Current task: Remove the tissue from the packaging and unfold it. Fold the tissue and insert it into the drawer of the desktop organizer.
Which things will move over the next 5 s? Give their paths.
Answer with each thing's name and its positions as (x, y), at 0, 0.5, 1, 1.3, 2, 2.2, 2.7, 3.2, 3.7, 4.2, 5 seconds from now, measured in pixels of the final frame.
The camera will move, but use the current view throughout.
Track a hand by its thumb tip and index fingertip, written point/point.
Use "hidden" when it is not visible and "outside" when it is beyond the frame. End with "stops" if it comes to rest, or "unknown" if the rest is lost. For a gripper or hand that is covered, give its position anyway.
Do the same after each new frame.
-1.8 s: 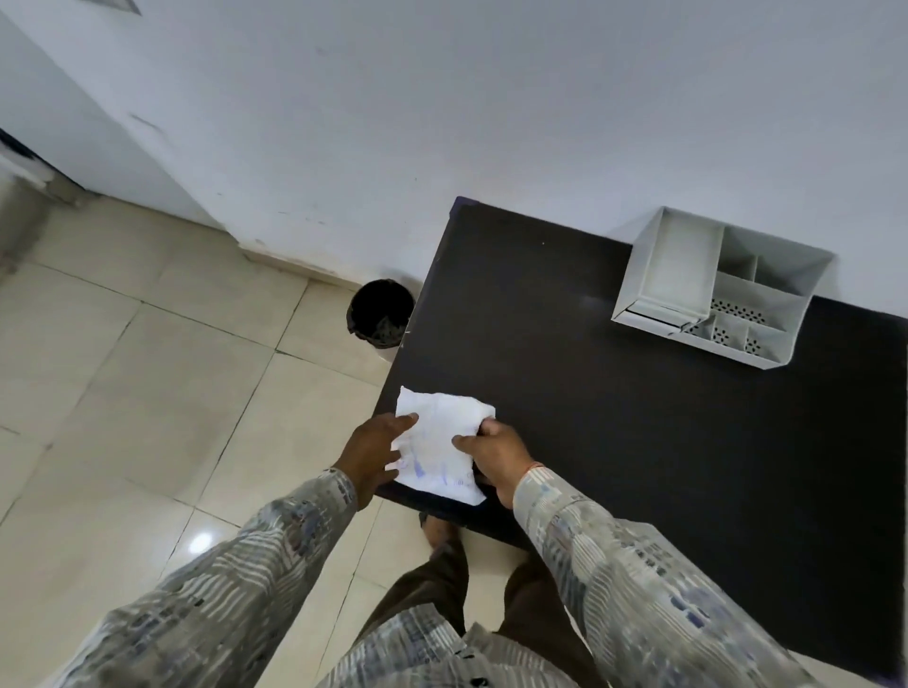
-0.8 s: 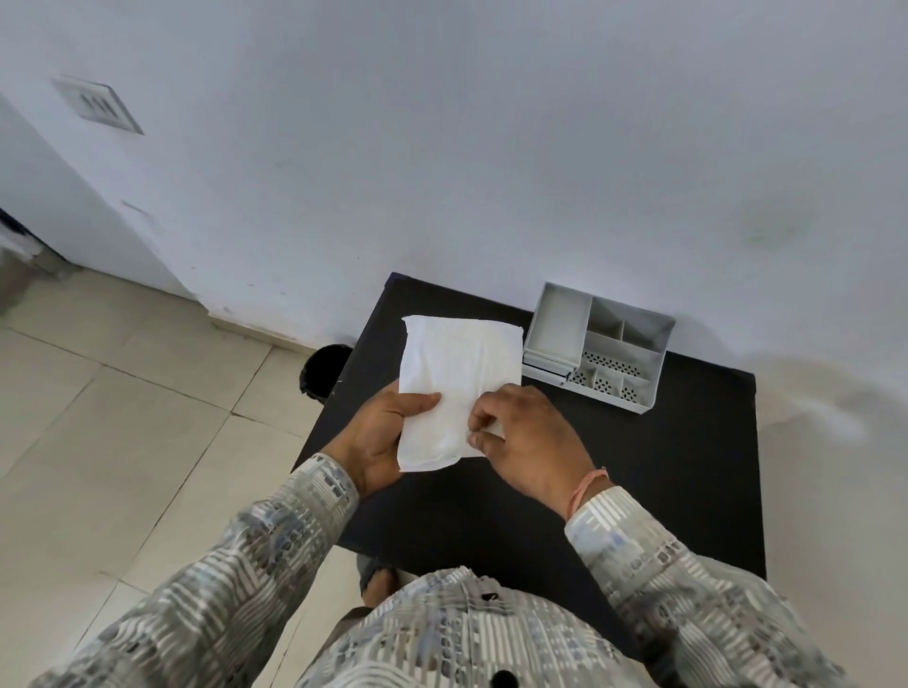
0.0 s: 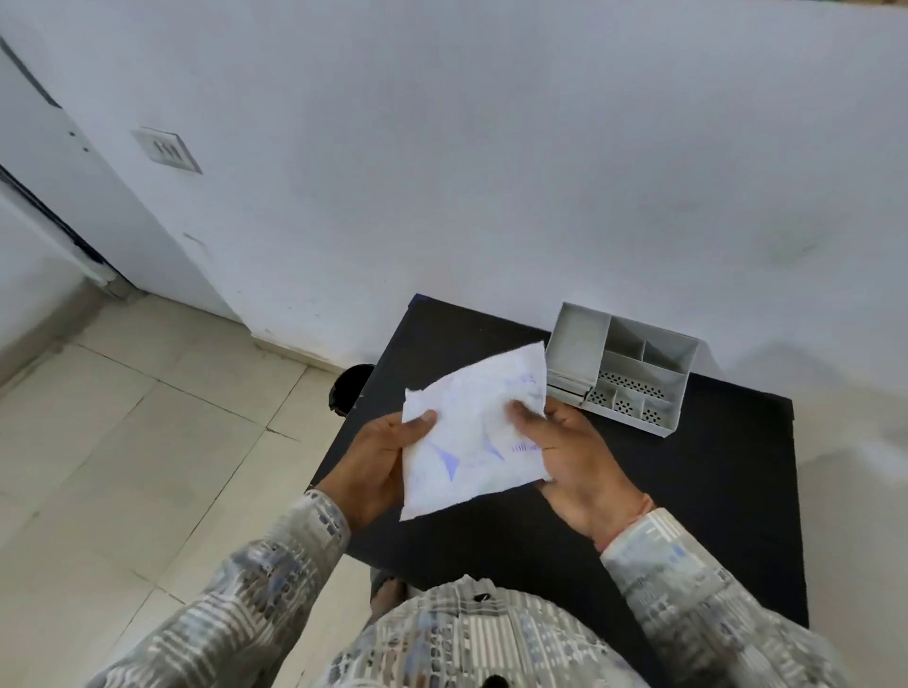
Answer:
white paper wrapper with blue print: (472, 433) (416, 436) (395, 458) (394, 457) (390, 462) (389, 459) (375, 467) (369, 464) (358, 475) (377, 470) (390, 466)
white tissue: hidden hidden hidden hidden hidden hidden (440, 498) (438, 500) (452, 505) (480, 489) (509, 426)
left hand: (429, 407)/(445, 420) (390, 429)/(386, 418) (369, 444)/(349, 437) (365, 443)/(353, 441) (365, 445)/(368, 442) (366, 442)/(371, 438) (350, 453)/(358, 449) (364, 458)/(361, 457) (338, 471)/(326, 420) (371, 515)/(399, 487) (493, 448)/(509, 436)
right hand: (512, 410)/(495, 408) (466, 447)/(462, 443) (439, 478)/(436, 484) (443, 480)/(439, 486) (442, 480)/(438, 484) (442, 482)/(439, 485) (455, 500)/(459, 505) (458, 500)/(460, 508) (465, 510)/(505, 518) (491, 498)/(501, 503) (558, 420)/(541, 415)

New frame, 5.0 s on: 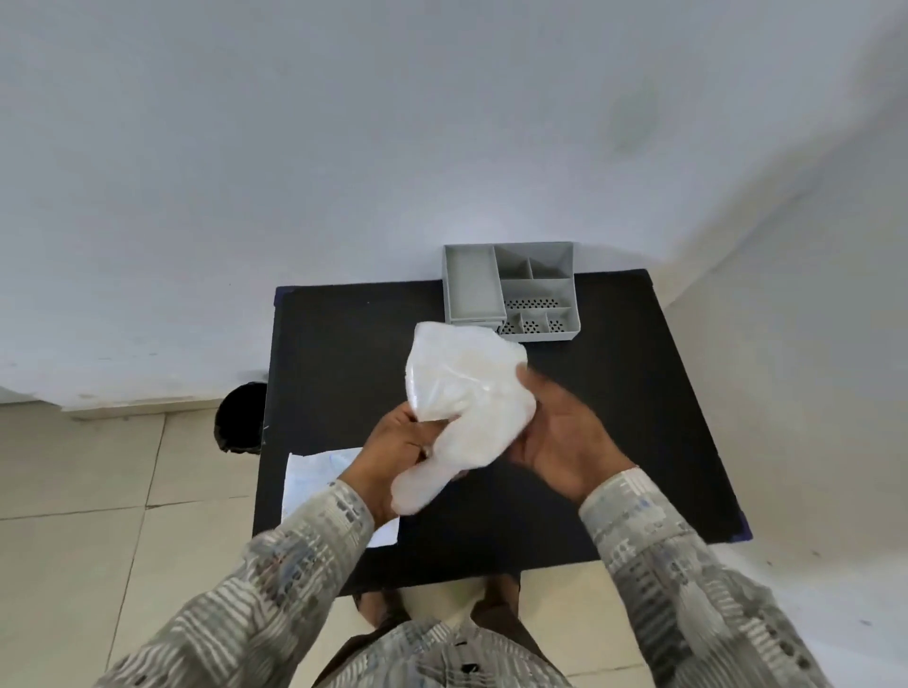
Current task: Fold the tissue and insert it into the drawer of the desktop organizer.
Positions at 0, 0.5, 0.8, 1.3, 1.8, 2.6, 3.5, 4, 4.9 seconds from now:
white tissue: (465, 397) (523, 411) (534, 416) (549, 412) (501, 395) (534, 350) (567, 348) (554, 338) (536, 321)
left hand: (458, 427)/(467, 406) (536, 463)/(515, 412) (542, 433)/(517, 400) (505, 374)/(496, 360) (450, 320)/(438, 310) (465, 328)/(466, 330) (468, 342)/(466, 346) (474, 374)/(474, 379) (463, 341)/(459, 364)
right hand: (514, 373)/(490, 373) (540, 420)/(528, 396) (561, 434)/(547, 396) (575, 409)/(543, 381) (534, 397)/(520, 380) (547, 378)/(550, 356) (582, 374)/(579, 353) (570, 368)/(569, 345) (553, 349)/(552, 326)

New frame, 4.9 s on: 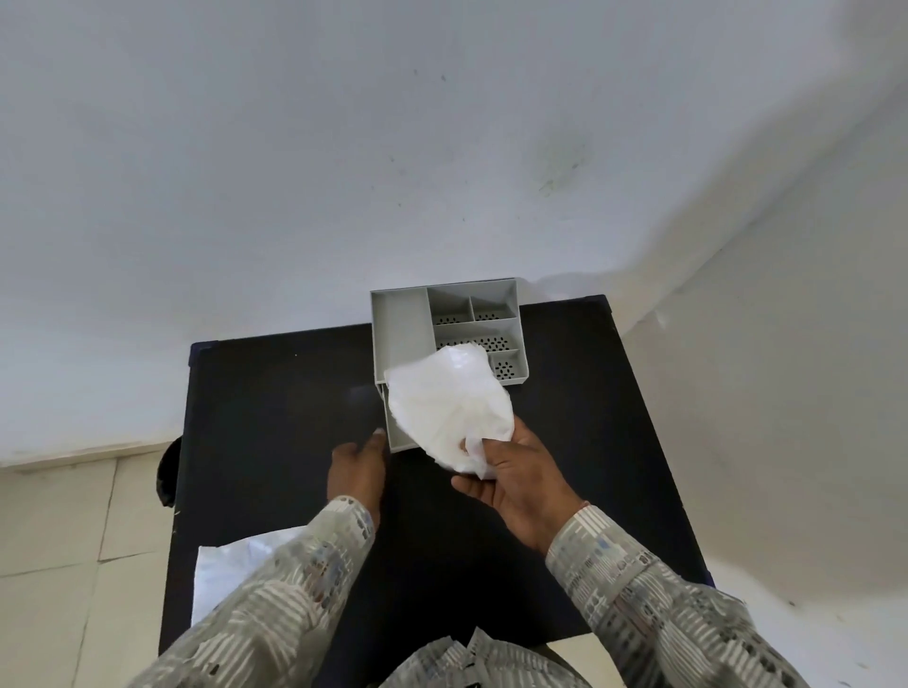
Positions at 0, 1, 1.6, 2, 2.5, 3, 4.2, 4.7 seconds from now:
white tissue: (450, 406) (417, 429) (416, 413) (414, 404) (415, 404) (414, 413) (405, 415) (411, 410)
small grey organizer drawer: (397, 431) (387, 377) (387, 377) (387, 377) (387, 377) (387, 377) (390, 407) (392, 398)
left hand: (377, 422)/(382, 438) (414, 463)/(398, 429) (403, 434)/(398, 425) (401, 428)/(403, 418) (399, 419)/(402, 405) (395, 424)/(395, 407) (391, 455)/(386, 436) (394, 438)/(395, 410)
right hand: (467, 442)/(471, 408) (449, 450)/(440, 411) (435, 428)/(429, 414) (427, 422)/(423, 411) (423, 410)/(415, 388) (425, 419)/(414, 387) (433, 452)/(426, 438) (429, 415)/(428, 403)

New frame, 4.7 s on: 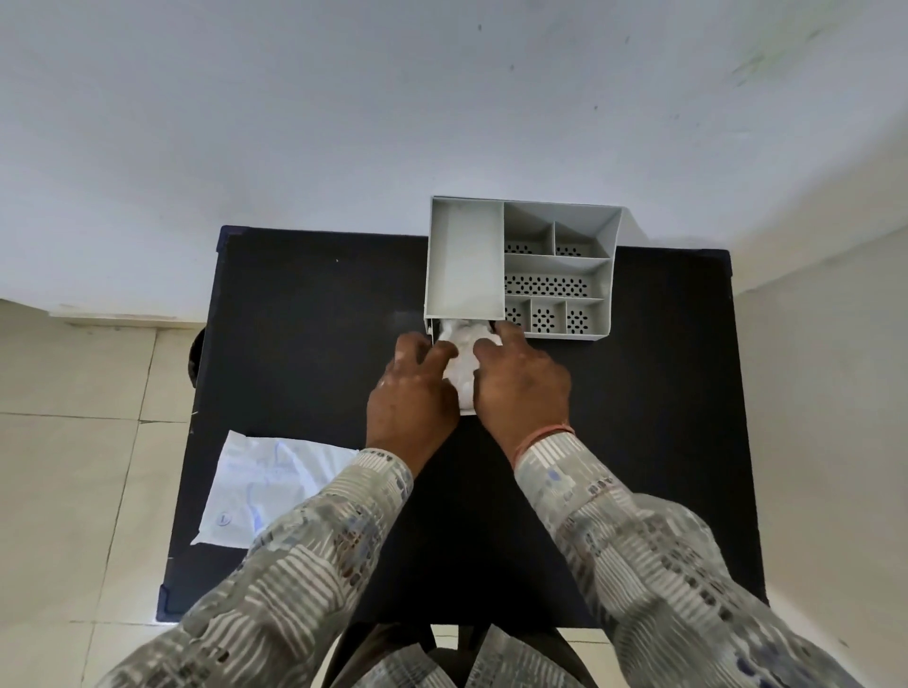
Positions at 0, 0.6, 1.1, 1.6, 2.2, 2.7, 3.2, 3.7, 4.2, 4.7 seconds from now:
white tissue: (465, 357) (463, 360) (465, 352) (452, 339) (449, 340) (461, 343) (455, 336) (470, 339) (449, 334) (460, 329)
small grey organizer drawer: (465, 374) (465, 374) (465, 374) (465, 374) (465, 374) (465, 374) (465, 374) (465, 374) (457, 352) (459, 346)
left hand: (440, 386)/(446, 354) (436, 345)/(440, 329) (458, 370)/(453, 364) (438, 369)/(435, 347) (443, 371)/(435, 327) (450, 369)/(437, 318) (443, 383)/(440, 316) (450, 364)/(442, 322) (450, 391)/(453, 338) (443, 367)/(451, 324)
right hand: (488, 370)/(488, 353) (471, 373)/(488, 334) (484, 392)/(481, 370) (451, 393)/(462, 342) (455, 388)/(462, 330) (464, 418)/(466, 348) (462, 395)/(459, 328) (473, 404)/(465, 352) (462, 375)/(461, 325) (469, 369)/(462, 334)

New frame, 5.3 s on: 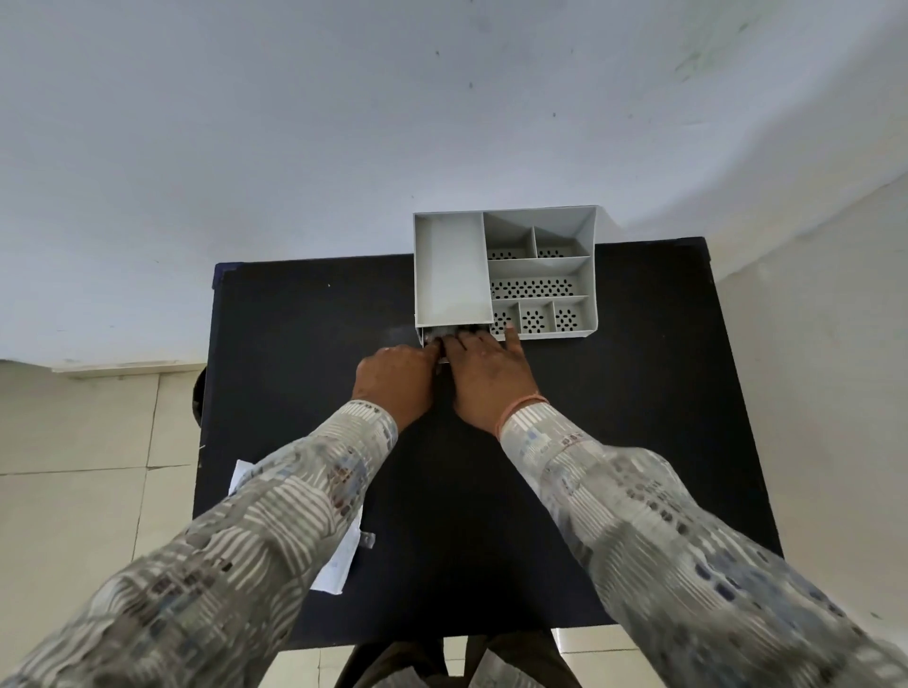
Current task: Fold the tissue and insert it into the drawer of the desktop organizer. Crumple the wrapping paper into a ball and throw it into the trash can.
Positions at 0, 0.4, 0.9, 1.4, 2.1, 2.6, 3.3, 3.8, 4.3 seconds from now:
white paper wrapper with blue print: (335, 567) (335, 567) (335, 567) (258, 540) outside outside hidden outside (98, 374)
left hand: (433, 366)/(438, 341) (434, 383)/(434, 370) (361, 447)/(359, 421) (297, 551)/(255, 486) (182, 621)/(180, 570) outside outside outside (81, 376)/(91, 380)
right hand: (459, 385)/(453, 340) (464, 390)/(467, 353) (404, 440)/(409, 414) (312, 517)/(315, 509) (240, 566)/(215, 558) outside outside outside (148, 384)/(150, 385)

